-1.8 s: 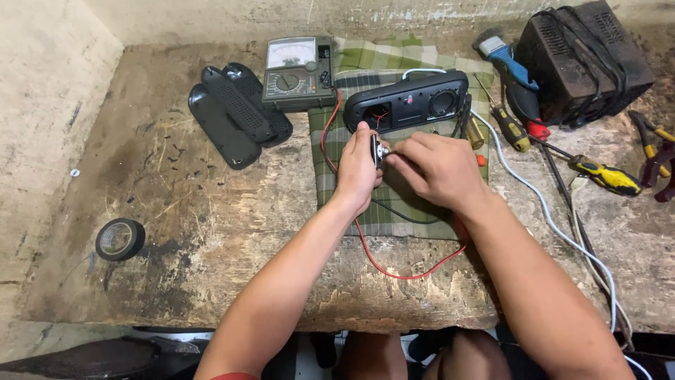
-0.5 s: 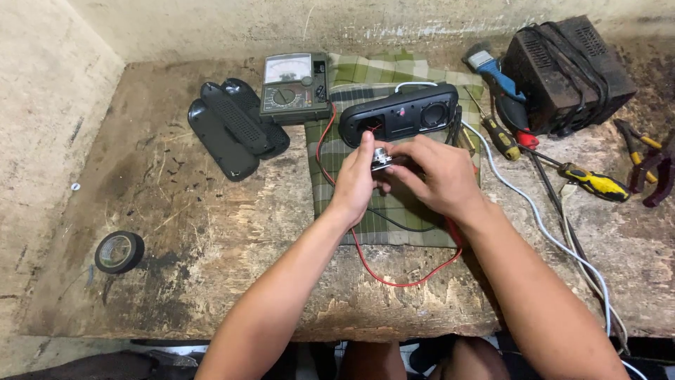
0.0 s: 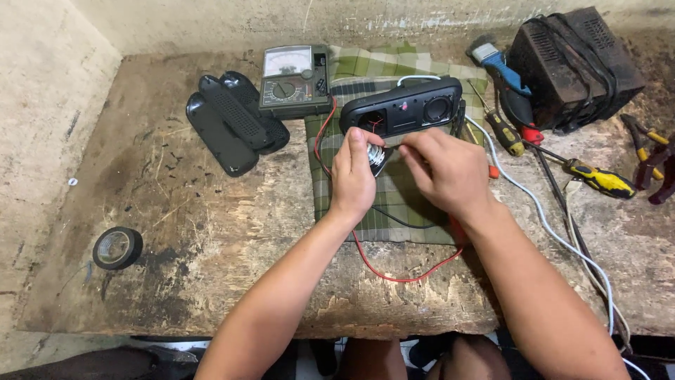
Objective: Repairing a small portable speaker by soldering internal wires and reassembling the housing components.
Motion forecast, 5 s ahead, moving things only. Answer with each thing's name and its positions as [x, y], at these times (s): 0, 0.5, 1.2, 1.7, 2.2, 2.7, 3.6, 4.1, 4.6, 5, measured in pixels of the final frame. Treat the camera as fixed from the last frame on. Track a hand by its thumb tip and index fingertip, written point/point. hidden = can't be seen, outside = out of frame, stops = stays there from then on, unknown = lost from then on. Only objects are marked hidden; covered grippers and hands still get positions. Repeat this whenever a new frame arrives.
small speaker driver: [377, 157] [379, 158] [380, 159] [380, 158] [380, 158] [376, 146] [399, 155] [399, 151] [396, 149] [385, 139]
left hand: [352, 132]/[381, 145] [358, 134]/[383, 145] [359, 133]/[382, 146] [357, 131]/[382, 145] [359, 130]/[384, 146] [356, 133]/[377, 136] [413, 169]/[394, 142] [413, 165]/[392, 136] [405, 159]/[389, 132] [392, 149]/[379, 125]
right hand: [403, 150]/[400, 143] [404, 150]/[401, 143] [401, 154]/[399, 146] [399, 152]/[397, 146] [396, 155]/[394, 148] [406, 144]/[408, 133] [628, 61]/[589, 57] outside outside outside

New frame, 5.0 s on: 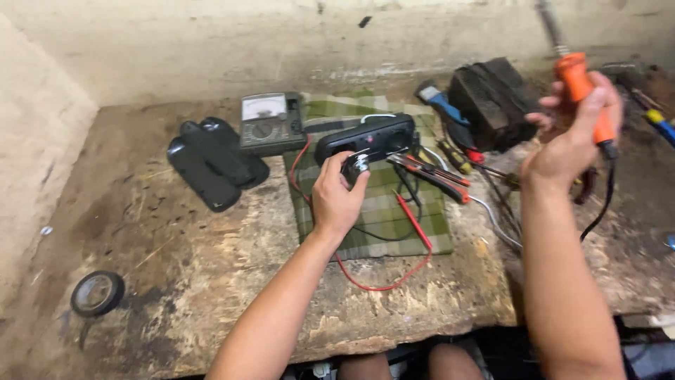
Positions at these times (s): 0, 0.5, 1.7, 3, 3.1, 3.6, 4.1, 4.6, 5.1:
small speaker driver: [356, 166] [334, 149] [333, 149] [331, 148] [331, 148] [332, 147] [344, 146] [349, 149] [334, 164]
orange soldering iron: [575, 76] [445, 141] [421, 156] [424, 155] [427, 153] [626, 100] [584, 96] [468, 123] [440, 143]
left hand: [364, 173]/[351, 155] [342, 160]/[325, 144] [338, 160]/[320, 145] [337, 159]/[317, 145] [337, 158]/[317, 145] [341, 155]/[321, 144] [349, 154]/[334, 132] [338, 150]/[334, 140] [319, 146]/[343, 155]
right hand: [601, 93]/[593, 79] [462, 145]/[453, 137] [436, 158]/[427, 149] [442, 158]/[432, 150] [448, 156]/[438, 147] [636, 118]/[625, 106] [603, 111]/[590, 101] [492, 131]/[477, 121] [465, 142]/[450, 138]

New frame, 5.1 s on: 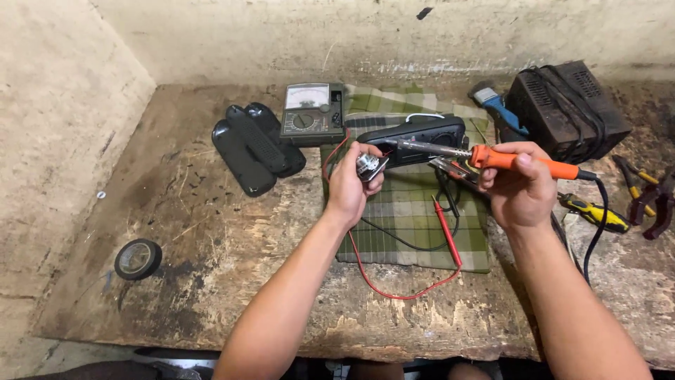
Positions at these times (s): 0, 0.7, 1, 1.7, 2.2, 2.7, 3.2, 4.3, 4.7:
small speaker driver: [369, 166] [366, 169] [367, 169] [366, 169] [366, 169] [366, 169] [365, 170] [386, 187] [406, 206]
orange soldering iron: [489, 157] [481, 167] [480, 167] [480, 168] [480, 168] [480, 169] [479, 169] outside outside
left hand: [356, 145]/[380, 157] [355, 148]/[375, 159] [355, 148]/[375, 160] [355, 148]/[374, 160] [355, 148]/[374, 160] [355, 147]/[374, 160] [355, 148]/[373, 161] [367, 154]/[394, 176] [404, 182]/[409, 194]
right hand: [518, 158]/[501, 151] [511, 163]/[491, 161] [509, 165]/[490, 161] [507, 164]/[489, 161] [508, 165]/[489, 161] [507, 165]/[489, 162] [507, 164]/[489, 161] outside outside

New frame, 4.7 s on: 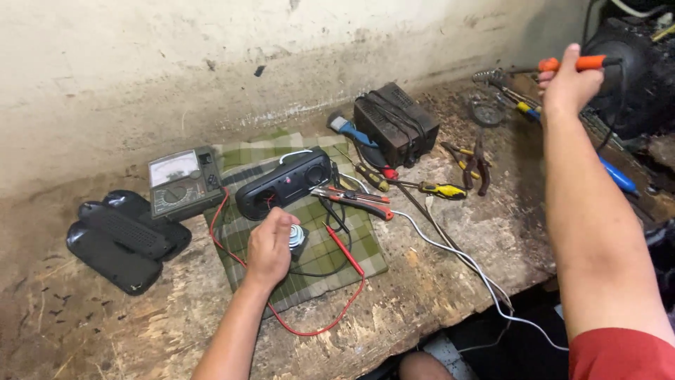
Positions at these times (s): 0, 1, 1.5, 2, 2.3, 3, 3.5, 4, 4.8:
small speaker driver: [296, 239] [300, 240] [241, 223] [240, 209] [241, 206] [240, 190] [246, 191] stops
orange soldering iron: [554, 65] [511, 95] [511, 95] [511, 95] [511, 95] hidden hidden hidden hidden
blue-handled brush: [349, 130] [349, 130] [344, 126] [346, 109] [333, 127] [314, 179] [299, 204] [285, 213] [284, 205]
left hand: [283, 219]/[297, 226] [311, 229]/[306, 235] [202, 199]/[252, 205] [211, 200]/[243, 205] [229, 209]/[245, 204] [221, 195]/[240, 189] [226, 193]/[243, 188] stops
right hand: [575, 45]/[561, 62] [522, 87]/[512, 91] [361, 135]/[356, 127] [339, 125]/[342, 112] [329, 146]/[323, 121] [295, 187]/[290, 168] [288, 205]/[282, 190] [275, 215]/[270, 196] [279, 210]/[269, 191]

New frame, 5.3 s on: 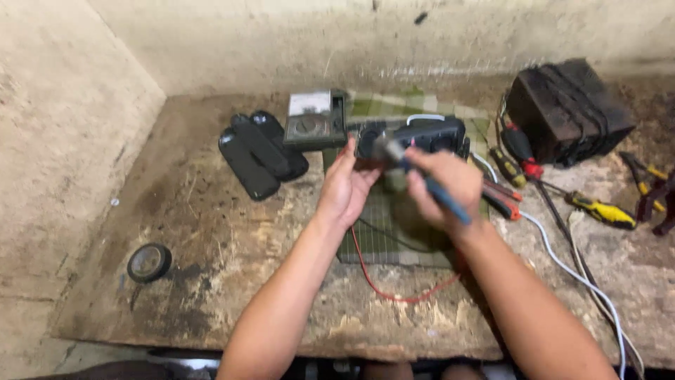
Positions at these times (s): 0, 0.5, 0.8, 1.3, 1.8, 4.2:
blue-handled brush: [418, 175] [414, 178] [397, 187] [411, 171] [430, 162] [453, 185]
left hand: [351, 148]/[370, 147] [352, 146]/[371, 144] [352, 148]/[370, 148] [353, 145]/[372, 146] [359, 150]/[369, 149] [373, 142]/[376, 143]
right hand: [412, 181]/[407, 160] [413, 181]/[410, 157] [399, 185]/[394, 164] [404, 178]/[399, 162] [416, 168]/[412, 144] [434, 169]/[429, 168]

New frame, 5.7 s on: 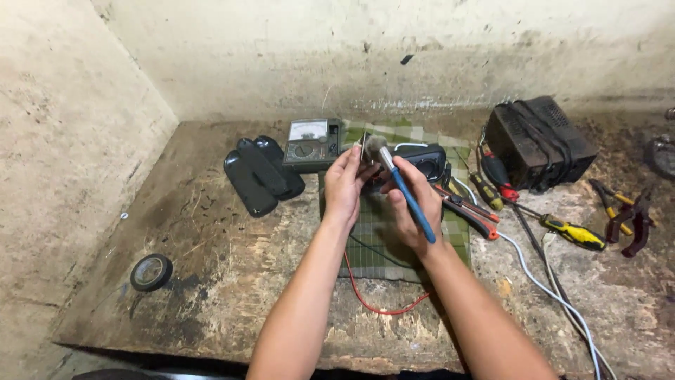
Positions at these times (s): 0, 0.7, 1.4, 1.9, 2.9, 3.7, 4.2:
blue-handled brush: [400, 184] [395, 182] [398, 179] [423, 173] [451, 177] stops
orange and black utility knife: [467, 214] [467, 214] [467, 214] [467, 214] [467, 214] [441, 194] [391, 153]
left hand: [358, 148]/[366, 147] [355, 148]/[363, 147] [373, 156]/[359, 142] [377, 159]/[366, 144] [349, 151]/[346, 136] [338, 143]/[359, 133] [358, 149]/[359, 139]
right hand: [394, 189]/[393, 160] [386, 184]/[389, 159] [394, 183]/[400, 155] [407, 175]/[417, 146] [488, 148]/[479, 140] [456, 207]/[460, 187] [398, 163]/[399, 146]

